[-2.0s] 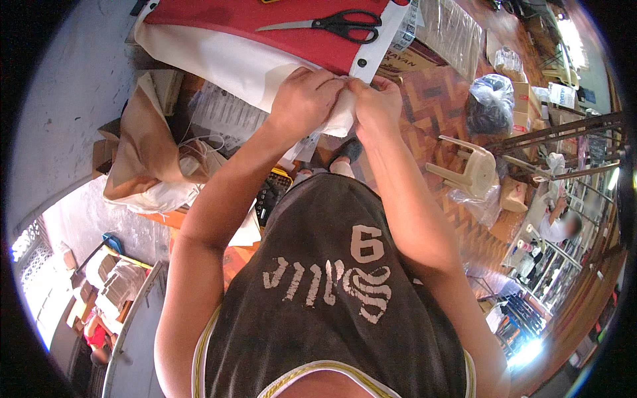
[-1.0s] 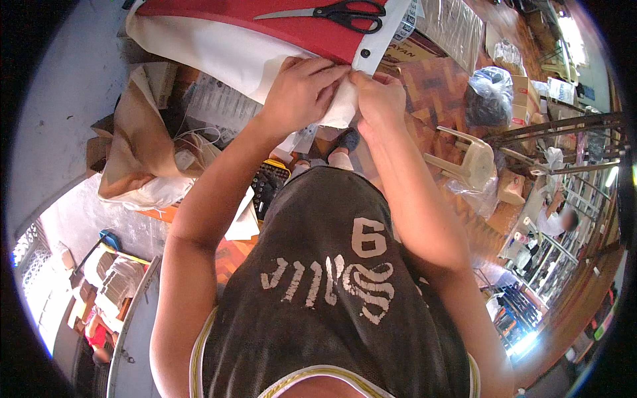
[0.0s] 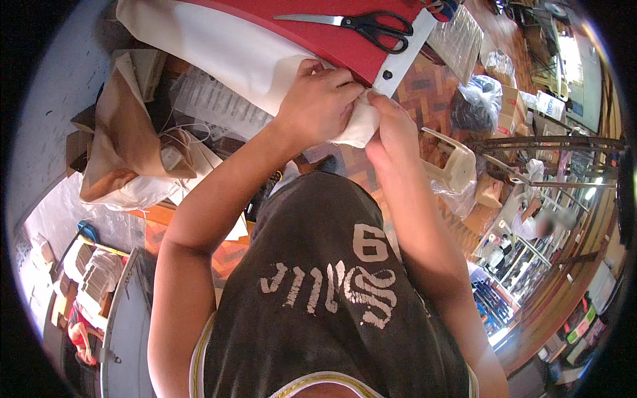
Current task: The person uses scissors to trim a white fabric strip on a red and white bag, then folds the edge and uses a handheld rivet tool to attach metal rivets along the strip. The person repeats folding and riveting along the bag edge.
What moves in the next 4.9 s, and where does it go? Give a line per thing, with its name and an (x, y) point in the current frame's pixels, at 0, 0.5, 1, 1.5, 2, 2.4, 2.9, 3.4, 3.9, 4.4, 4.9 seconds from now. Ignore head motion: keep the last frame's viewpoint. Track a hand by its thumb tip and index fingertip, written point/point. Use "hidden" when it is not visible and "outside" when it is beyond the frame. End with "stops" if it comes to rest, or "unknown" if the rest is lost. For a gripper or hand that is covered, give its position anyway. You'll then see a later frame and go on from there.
left hand: (347, 104)/(359, 91) (355, 106)/(361, 94) (352, 112)/(360, 96) (348, 106)/(363, 89) (349, 109)/(359, 97) (348, 106)/(360, 91) (347, 121)/(361, 86) (357, 115)/(361, 93) (357, 114)/(361, 88) (358, 107)/(361, 89) (350, 103)/(360, 88)
right hand: (368, 92)/(369, 87) (372, 96)/(366, 84) (378, 92)/(376, 90) (369, 94)/(384, 88) (372, 91)/(389, 87) (372, 89)/(378, 83) (374, 91)/(372, 87) (380, 96)/(375, 92) (383, 96)/(378, 93) (394, 100)/(384, 88) (395, 105)/(380, 91)

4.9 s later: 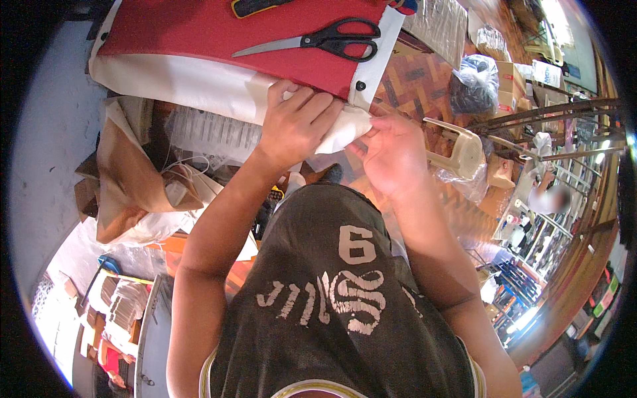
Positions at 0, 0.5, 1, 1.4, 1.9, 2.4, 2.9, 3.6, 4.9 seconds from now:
white fabric strip: (219, 89) (218, 91) (213, 90) (210, 89) (207, 90) (212, 93) (198, 95) (205, 96) (206, 93)
black and yellow handheld driver tool: (267, 3) (267, 3) (267, 3) (267, 3) (313, 44) (343, 165) (310, 140) (307, 130) (310, 129)
left hand: (330, 121)/(337, 103) (332, 118)/(337, 103) (329, 118)/(334, 102) (327, 115)/(332, 101) (324, 120)/(328, 100) (312, 106)/(316, 87) (307, 79)/(297, 57) (319, 76)/(303, 54) (318, 75)/(292, 57)
right hand: (375, 115)/(359, 101) (356, 134)/(353, 96) (354, 133)/(358, 101) (268, 16)/outside (311, 31)/(317, 14) (329, 173)/(332, 170) (306, 144)/(304, 146) (307, 133)/(300, 129) (305, 131)/(303, 131)

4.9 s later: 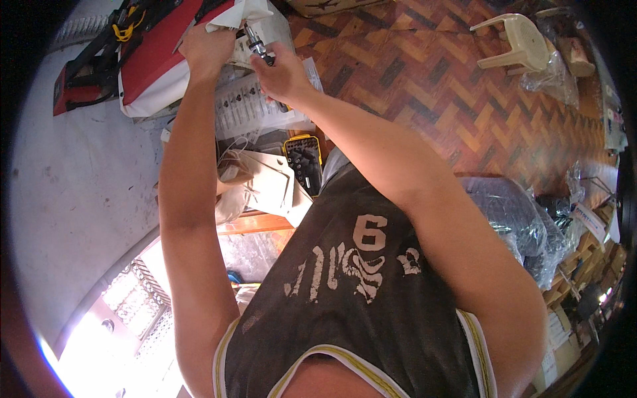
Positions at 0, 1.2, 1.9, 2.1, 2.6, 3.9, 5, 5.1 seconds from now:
black and yellow handheld driver tool: (268, 60) (250, 72) (259, 71) (264, 70) (266, 68) (259, 66) (246, 72) (247, 71)
right hand: (252, 62)/(263, 65) (239, 56)/(244, 66) (244, 60)/(250, 69) (247, 61)/(255, 68) (249, 66)/(261, 69) (247, 62)/(259, 64) (239, 51)/(241, 61) (240, 51)/(244, 62)

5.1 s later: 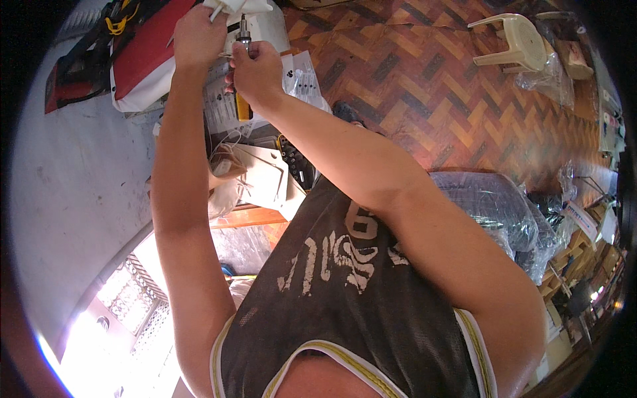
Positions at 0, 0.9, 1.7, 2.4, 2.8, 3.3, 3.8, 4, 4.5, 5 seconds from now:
white fabric strip: (161, 80) (202, 35) (259, 8) outside outside outside (180, 72) (191, 72) (203, 72) (209, 69)
black and yellow handheld driver tool: (243, 66) (254, 68) (272, 69) (284, 64) (280, 61) (267, 64) (280, 81) (288, 94) (305, 94) (304, 87)
left hand: (220, 15)/(213, 11) (242, 14)/outside (246, 10)/outside (254, 1)/outside (255, 2)/outside outside (256, 44)/(250, 28) (262, 43)/(255, 22) (270, 49)/(265, 27) (270, 49)/(268, 31)
right hand: (236, 45)/(239, 56) (239, 47)/(248, 54) (253, 50)/(257, 57) (256, 33)/(261, 40) (258, 31)/(262, 40) (261, 27)/(263, 35) (269, 45)/(270, 36) (282, 45)/(284, 35) (293, 47)/(306, 26) (291, 43)/(304, 22)

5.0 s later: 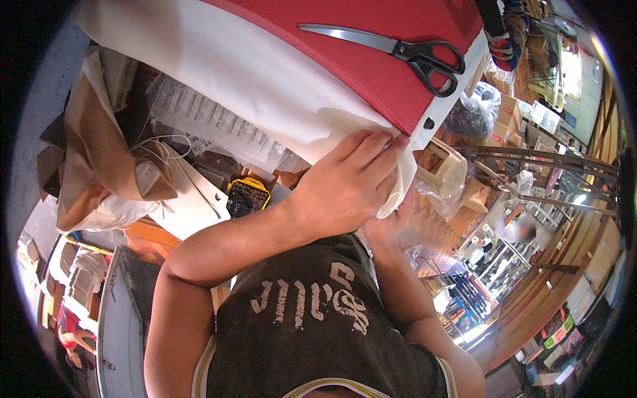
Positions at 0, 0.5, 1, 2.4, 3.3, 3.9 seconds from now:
white fabric strip: (259, 82) (258, 77) (246, 60) (267, 90) (250, 74) (251, 74)
black and yellow handheld driver tool: (353, 226) (360, 224) (379, 214) (406, 164) (406, 172) (413, 172)
left hand: (377, 194)/(386, 164) (375, 192)/(386, 162) (379, 154)/(388, 144) (379, 149)/(376, 145) (370, 156)/(370, 146) (375, 160)/(368, 162)
right hand: (379, 181)/(393, 153) (390, 183)/(393, 152) (398, 174)/(386, 168) (386, 155)/(404, 148) (388, 167)/(401, 156) (384, 162)/(400, 140)

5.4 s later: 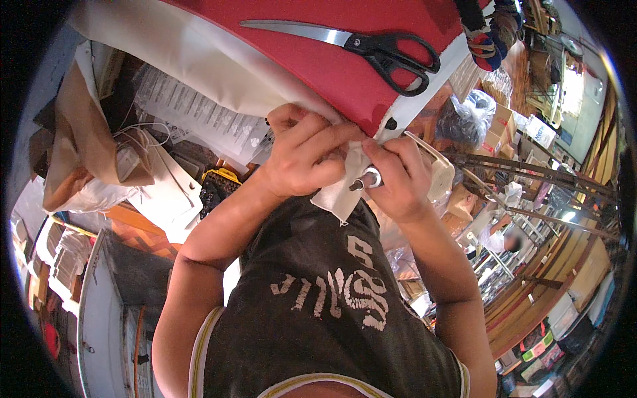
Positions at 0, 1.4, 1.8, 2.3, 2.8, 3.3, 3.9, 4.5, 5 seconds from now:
white fabric strip: (229, 77) (214, 67) (198, 60) (203, 66) (211, 74) (223, 79) (223, 79) (223, 79) (199, 55)
black and yellow handheld driver tool: (372, 179) (361, 167) (368, 142) (357, 129) (374, 118) (437, 98) outside stops
small dark metal rivet: hidden hidden hidden hidden hidden hidden (293, 175) (351, 187) (341, 170)
left hand: (340, 158)/(329, 162) (334, 157)/(340, 133) (319, 125)/(299, 120) (321, 105)/(327, 94) (311, 122)/(321, 111) (272, 130)/(282, 117) (297, 183)/(294, 178) (351, 192)/(354, 196) (324, 105)/(317, 92)
right hand: (365, 167)/(366, 143) (363, 163)/(361, 143) (362, 148)/(365, 133) (349, 137)/(360, 124) (350, 127)/(355, 115) (423, 98)/(417, 49) (353, 115)/(346, 92) (360, 193)/(359, 186) (345, 171)/(347, 157)

